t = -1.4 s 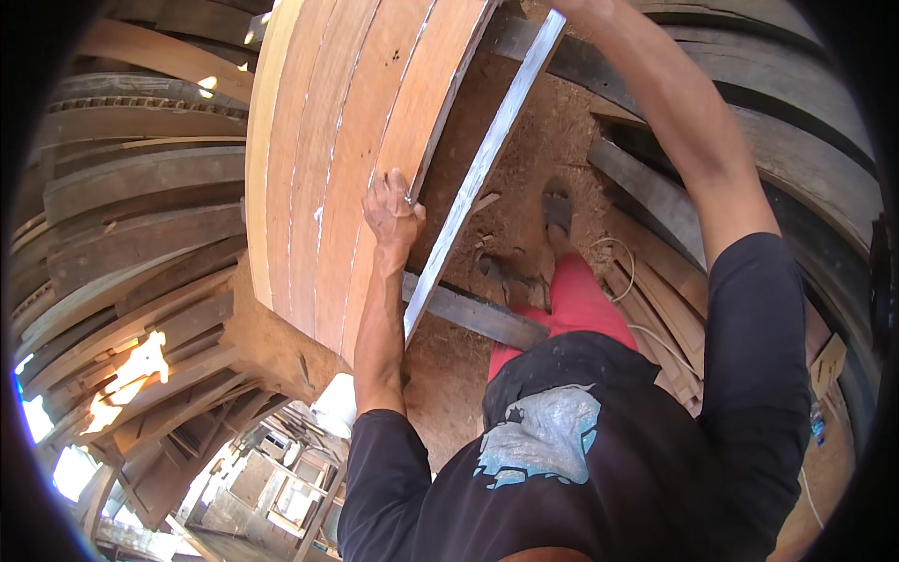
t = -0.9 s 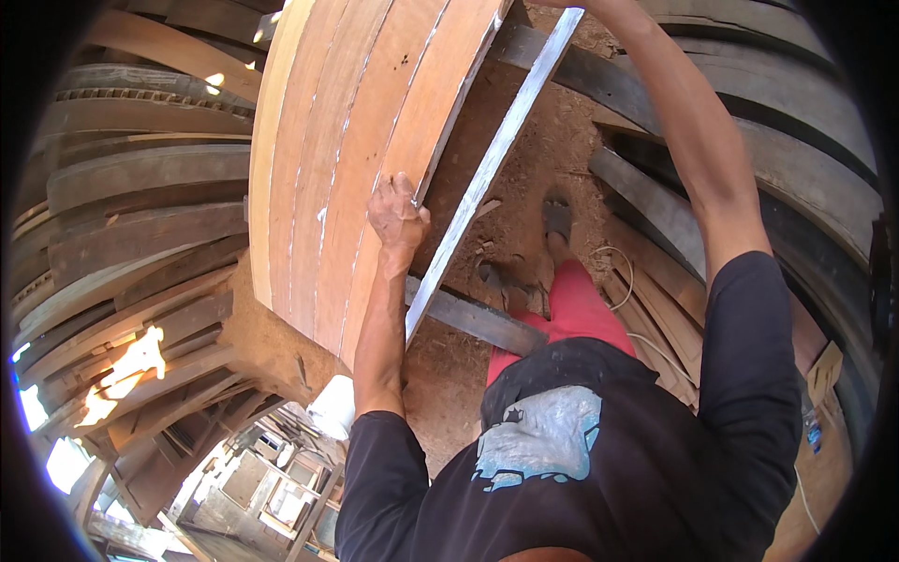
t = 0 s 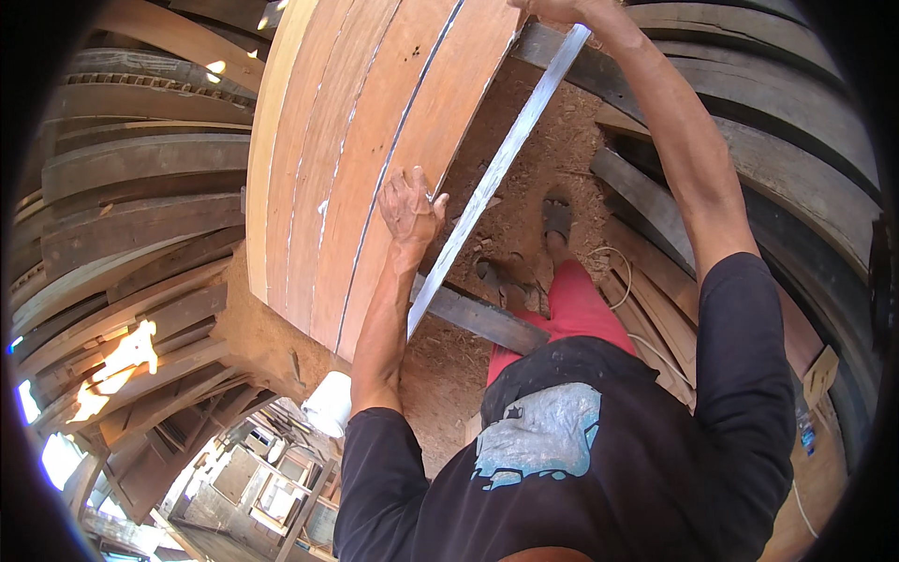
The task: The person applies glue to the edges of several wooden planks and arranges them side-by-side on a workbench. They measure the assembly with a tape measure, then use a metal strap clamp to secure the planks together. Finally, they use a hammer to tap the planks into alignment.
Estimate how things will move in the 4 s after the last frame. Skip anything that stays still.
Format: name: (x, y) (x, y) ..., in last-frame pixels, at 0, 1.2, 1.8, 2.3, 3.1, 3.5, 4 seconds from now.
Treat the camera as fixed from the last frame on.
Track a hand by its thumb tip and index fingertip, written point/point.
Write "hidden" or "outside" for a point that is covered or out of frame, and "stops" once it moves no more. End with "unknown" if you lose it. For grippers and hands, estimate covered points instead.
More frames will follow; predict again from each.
reddish wooden plank with dark knot: (417, 152) (433, 183) stops
plain wooden plank with glued edge: (494, 174) (494, 174) (487, 218) (505, 220) (486, 207) stops
wooden-handled glue brush: hidden (602, 145) hidden hidden hidden (570, 129) (569, 127)
left hand: (439, 198)/(419, 171) (419, 400)/(404, 402) (387, 375)/(381, 366) (399, 373)/(401, 368) (382, 366)/(375, 359) (382, 365)/(380, 355) (379, 359)/(381, 351)
right hand: outside (578, 138)/(572, 140) (546, 108)/(532, 107) (558, 148)/(543, 145) (517, 157)/(510, 154) (542, 132)/(536, 129) (541, 133)/(538, 127)

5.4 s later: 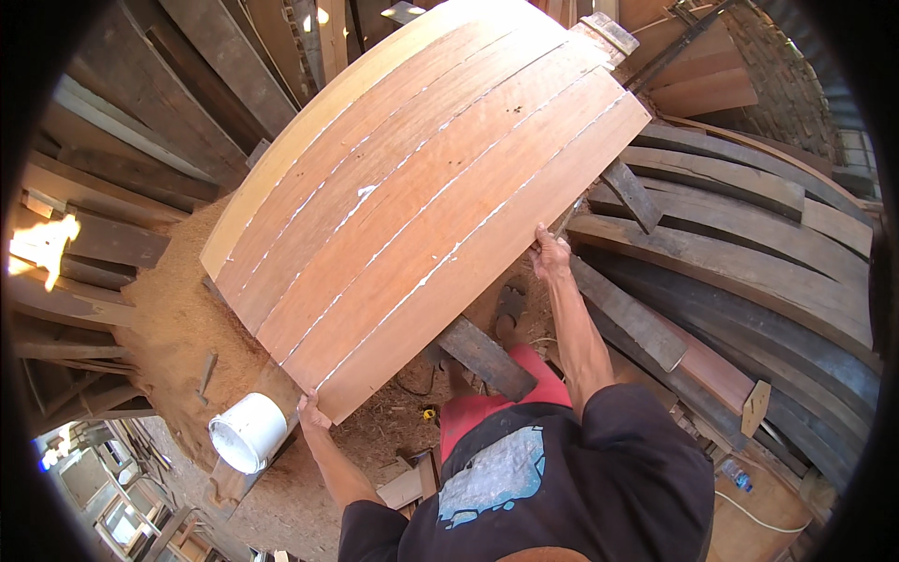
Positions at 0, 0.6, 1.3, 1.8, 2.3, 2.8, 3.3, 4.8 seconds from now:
plain wooden plank with glued edge: (478, 267) (470, 271) (463, 279) (470, 275) (459, 273) (443, 287) (432, 305) (432, 305)
wooden-handled glue brush: (563, 225) (572, 221) (575, 214) (577, 214) (570, 233) (512, 287) (348, 355) (250, 387)
left hand: (311, 389)/(314, 382) (319, 383)/(317, 373) (318, 388)/(324, 380) (319, 385)/(323, 380) (315, 383)/(314, 380) (314, 376)/(314, 370) (343, 440)/(347, 446) (272, 465)/(270, 463)
right hand: (538, 225)/(539, 227) (544, 223)/(547, 224) (559, 204)/(551, 209) (559, 208)/(552, 211) (553, 223)/(545, 240) (523, 310)/(523, 314) (385, 368)/(382, 365) (268, 404)/(283, 404)

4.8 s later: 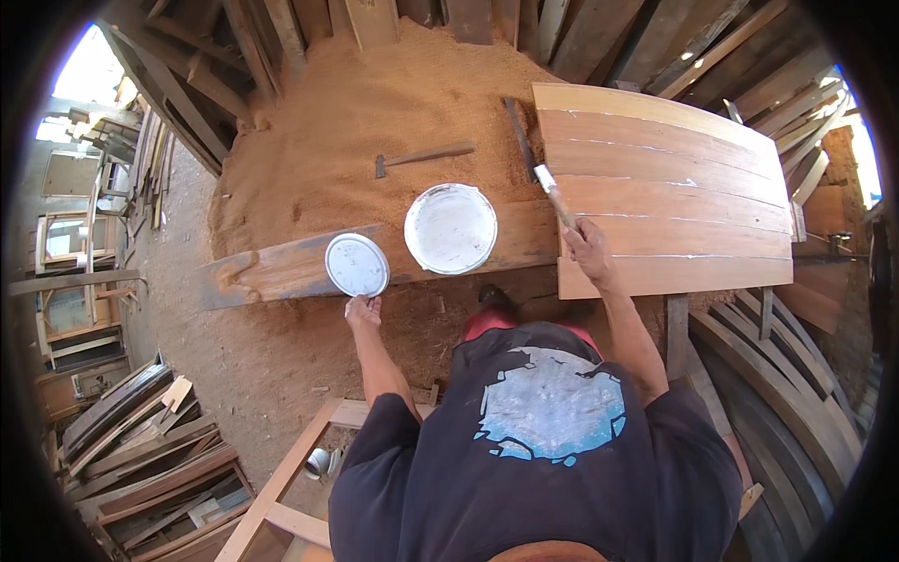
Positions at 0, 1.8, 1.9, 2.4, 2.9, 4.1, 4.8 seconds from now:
wooden-handled glue brush: (558, 201) (532, 176) (518, 185) (477, 228) (445, 225) hidden (328, 262)
white plastic glue bucket: (451, 229) (451, 229) (451, 229) (452, 227) (446, 230) (332, 250) (342, 252)
round white bucket lid: (357, 264) (443, 231) (446, 229) (449, 228) (436, 233) (307, 242) (337, 262)
left hand: (364, 293)/(359, 290) (462, 178)/(445, 151) (464, 181)/(445, 154) (414, 194)/(409, 200) (441, 191)/(430, 183) (316, 205)/(287, 192) (584, 267)/(590, 236)
right hand: (564, 228)/(571, 240) (529, 209)/(542, 219) (526, 218)/(543, 220) (499, 246)/(510, 231) (494, 231)/(501, 206) (545, 271)/(548, 261) (607, 329)/(610, 321)

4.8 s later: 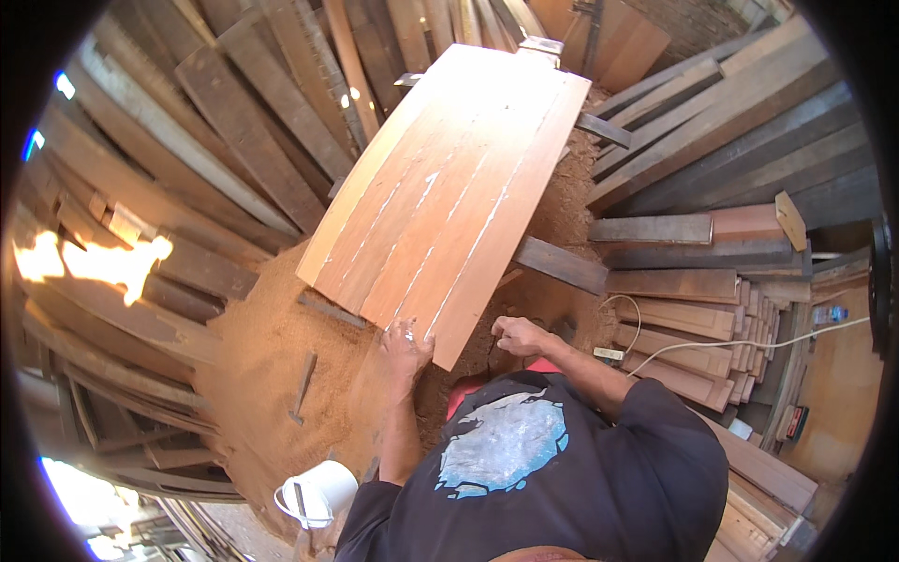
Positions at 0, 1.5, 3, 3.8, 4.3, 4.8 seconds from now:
left hand: (432, 339)/(412, 318) (486, 310)/(468, 281) (481, 305)/(461, 278) (483, 303)/(455, 291) (589, 264)/(577, 252) (578, 287)/(572, 286)
right hand: (502, 343)/(500, 333) (589, 352)/(589, 354) (586, 406)/(586, 406) (620, 309)/(618, 311) (606, 243)/(594, 238) (581, 264)/(569, 267)

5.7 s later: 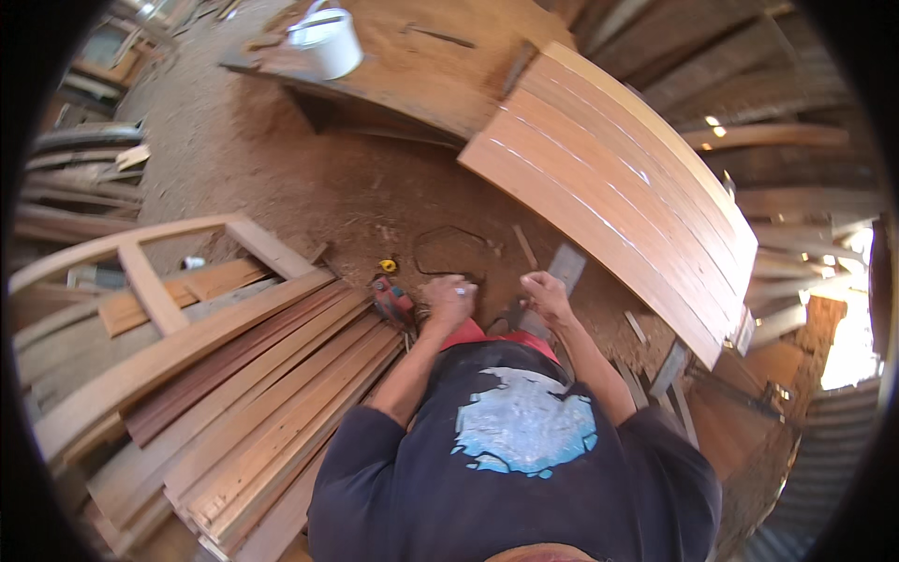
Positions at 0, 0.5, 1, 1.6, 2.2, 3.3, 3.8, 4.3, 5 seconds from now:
yellow tape measure: (388, 266) (388, 266) (388, 266) (388, 272) (421, 303) (606, 319) (674, 357) (666, 307) (681, 288)
left hand: (470, 291)/(464, 290) (425, 311)/(411, 303) (403, 286)/(395, 281) (397, 274)/(380, 265) (425, 306)/(414, 304) (594, 306)/(588, 303) (521, 171)/(526, 173) (582, 228)/(581, 237) (599, 220)/(594, 225)
right hand: (523, 280)/(523, 280) (530, 291)/(532, 286) (575, 370)/(582, 367) (575, 378)/(583, 376) (561, 376)/(568, 373) (608, 327)/(607, 312) (669, 363)/(667, 348) (659, 314)/(658, 300) (678, 291)/(676, 281)

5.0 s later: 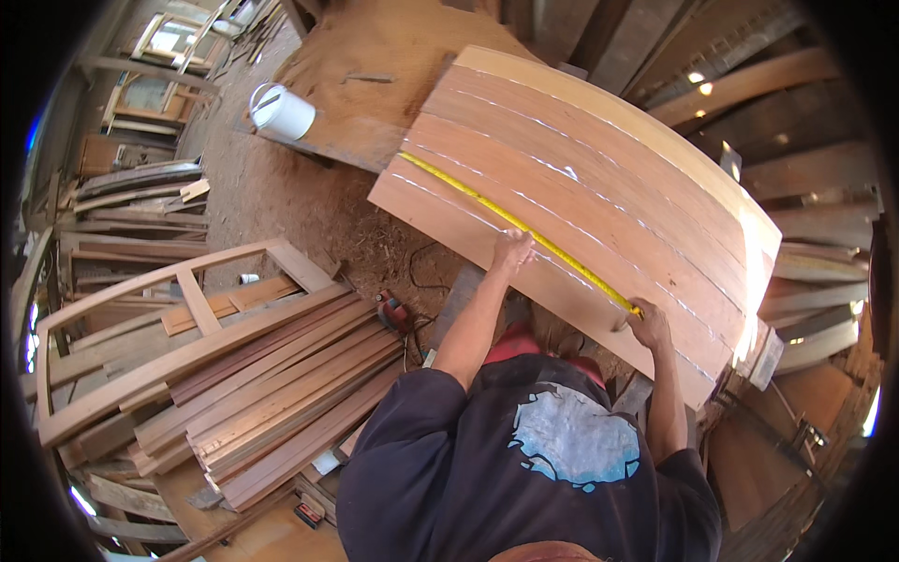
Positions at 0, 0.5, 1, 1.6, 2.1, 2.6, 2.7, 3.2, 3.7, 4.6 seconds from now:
yellow tape measure: (636, 312) (712, 367) (727, 378) (725, 378) (673, 364) (594, 357) (579, 354) (570, 304) (453, 342) (435, 360)
left hand: (527, 234)/(525, 240) (574, 278)/(588, 252) (581, 293)/(596, 271) (576, 291)/(589, 270) (543, 270)/(545, 256) (545, 339)/(543, 328) (550, 342)/(553, 332) (569, 290)/(578, 300) (458, 340)/(459, 329) (450, 379)/(437, 376)
right hand: (630, 315)/(633, 302) (701, 372)/(703, 355) (718, 383)/(721, 368) (717, 383)/(720, 368) (671, 376)/(669, 356) (586, 368)/(587, 348) (574, 364)/(576, 341) (557, 317)/(576, 295) (539, 334)/(542, 321) (500, 301)/(503, 287)

